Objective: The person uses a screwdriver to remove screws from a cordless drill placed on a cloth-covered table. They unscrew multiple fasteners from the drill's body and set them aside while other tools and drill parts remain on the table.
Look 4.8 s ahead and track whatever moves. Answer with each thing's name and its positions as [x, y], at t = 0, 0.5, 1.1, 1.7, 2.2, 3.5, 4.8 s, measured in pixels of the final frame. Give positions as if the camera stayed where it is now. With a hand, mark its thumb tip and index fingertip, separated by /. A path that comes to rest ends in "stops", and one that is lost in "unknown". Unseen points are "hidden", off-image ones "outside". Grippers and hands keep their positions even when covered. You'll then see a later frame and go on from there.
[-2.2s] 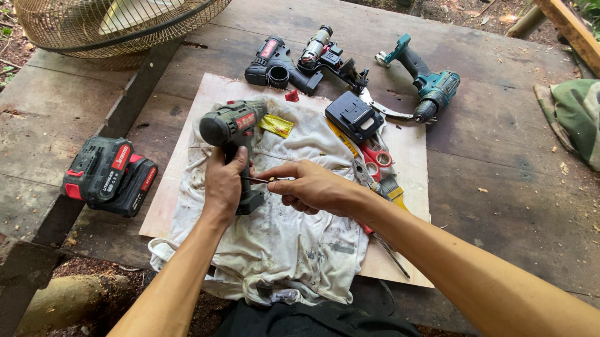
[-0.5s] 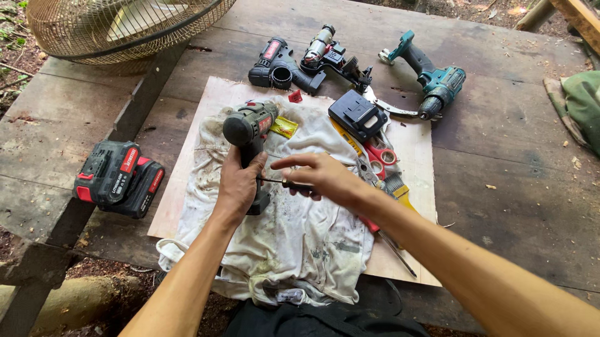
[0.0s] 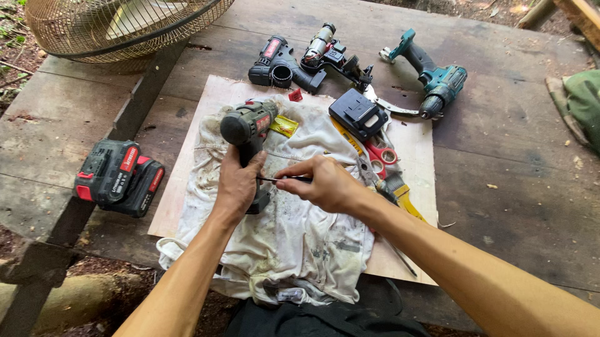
right hand: [284, 187]/[281, 182] [295, 165]/[278, 173] [275, 188]/[270, 171] [284, 182]/[278, 178] [297, 170]/[278, 176] [280, 190]/[278, 177] [302, 156]/[286, 171]

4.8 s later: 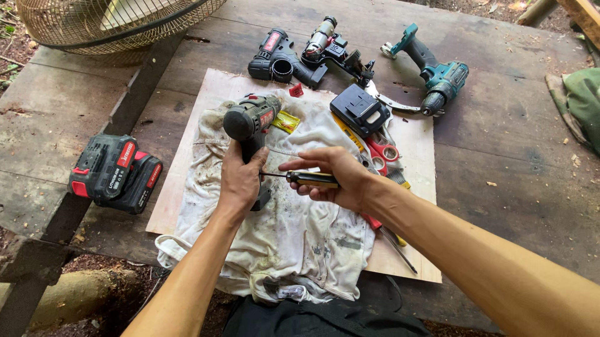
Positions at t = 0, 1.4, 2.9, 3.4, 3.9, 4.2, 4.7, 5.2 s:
left hand: [266, 149]/[258, 134] [246, 138]/[258, 139] stops
right hand: [306, 155]/[288, 170] [285, 184]/[281, 170] [302, 150]/[294, 151] [287, 186]/[278, 171] [288, 173]/[271, 173] [273, 185]/[255, 172] [295, 162]/[281, 159] [282, 183]/[276, 173]

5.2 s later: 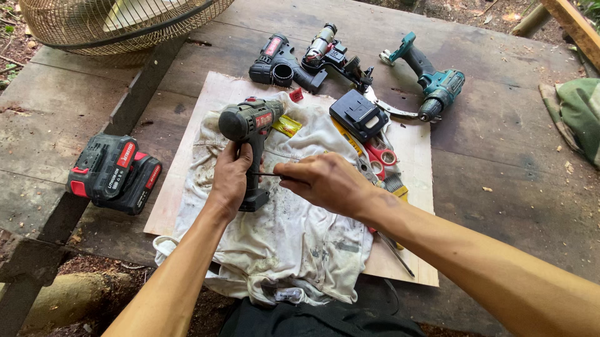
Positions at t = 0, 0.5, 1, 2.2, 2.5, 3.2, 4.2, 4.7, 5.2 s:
gray-green cordless drill with red label: [254, 132] [244, 132] [237, 132] [238, 134] [240, 133] [239, 134] [242, 131] [246, 130] [248, 131]
black and yellow screwdriver: [285, 176] [278, 171] [268, 169] [272, 170] [272, 172] [288, 171] [298, 174] [287, 177] [284, 177]
left hand: [249, 141]/[259, 141] [233, 140]/[247, 143] [222, 143]/[242, 149] [223, 145]/[244, 149] [225, 144]/[244, 145] [223, 141]/[246, 148] [226, 143]/[248, 149] [233, 146]/[254, 155] [235, 147]/[256, 157]
right hand: [280, 183]/[275, 173] [281, 168]/[271, 167] [265, 171]/[256, 168] [263, 175]/[260, 165] [270, 169]/[267, 176] [290, 166]/[266, 162] [297, 172]/[275, 166] [283, 177]/[271, 174] [282, 177]/[269, 173]

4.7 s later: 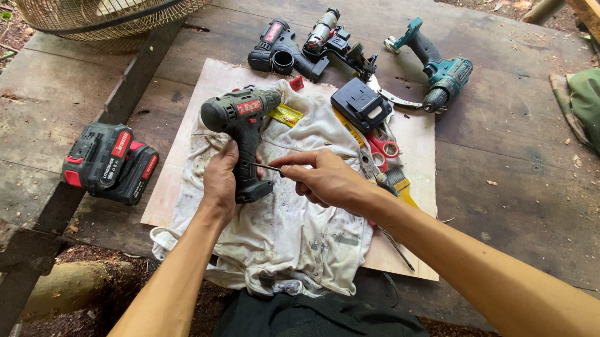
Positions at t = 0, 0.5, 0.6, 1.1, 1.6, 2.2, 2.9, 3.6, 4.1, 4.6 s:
gray-green cordless drill with red label: [244, 123] [246, 124] [246, 124] [250, 124] [258, 123] stops
black and yellow screwdriver: [285, 171] [283, 171] [283, 171] [288, 169] [296, 173] [297, 169] [299, 166] [291, 163] [306, 157] [290, 168]
left hand: [230, 139]/[252, 148] [233, 140]/[254, 151] [233, 140]/[254, 151] [243, 139]/[253, 145] [269, 137]/[270, 151] [272, 135]/[269, 155] [273, 135]/[269, 157] [271, 132]/[268, 153] [270, 134]/[270, 153] [273, 136]/[270, 158]
right hand: [281, 172]/[269, 168] [280, 172]/[267, 167] [280, 171]/[267, 168] [287, 167]/[271, 168] [297, 174]/[276, 170] [294, 164]/[272, 165] [303, 175]/[275, 159] [294, 162]/[276, 163] [286, 160]/[273, 143] [297, 171]/[284, 171]

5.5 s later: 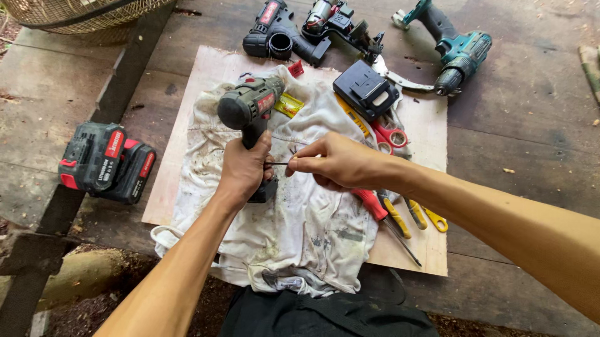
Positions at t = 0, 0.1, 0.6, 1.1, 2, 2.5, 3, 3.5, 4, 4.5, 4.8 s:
left hand: [269, 133]/[266, 154] [269, 134]/[266, 156] [252, 122]/[264, 146] [251, 121]/[265, 146] [258, 124]/[265, 151] [251, 121]/[264, 146] [251, 122]/[265, 148] [242, 120]/[260, 147] [249, 124]/[261, 152] stops
right hand: [297, 168]/[294, 179] [289, 174]/[284, 159] [291, 154]/[280, 156] [298, 162]/[266, 155] [304, 167]/[288, 158] [292, 156]/[283, 165] [302, 160]/[277, 150] [290, 157]/[281, 168] [299, 162]/[275, 156] [290, 154]/[284, 169] [288, 175]/[289, 163]

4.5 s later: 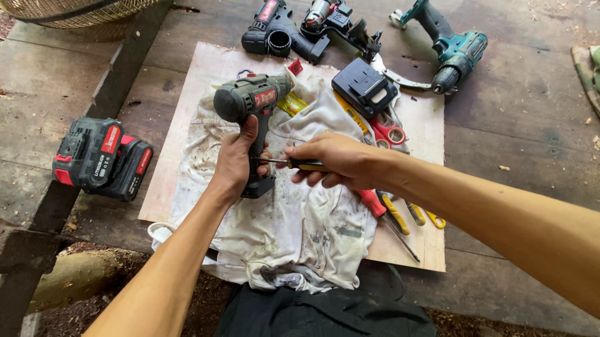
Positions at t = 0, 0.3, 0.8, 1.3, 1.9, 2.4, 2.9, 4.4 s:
right hand: [290, 150]/[284, 166] [288, 172]/[289, 160] [301, 143]/[287, 151] [289, 172]/[287, 156] [295, 152]/[286, 176] [289, 172]/[291, 153] [295, 159]/[289, 179] [302, 152]/[287, 155]

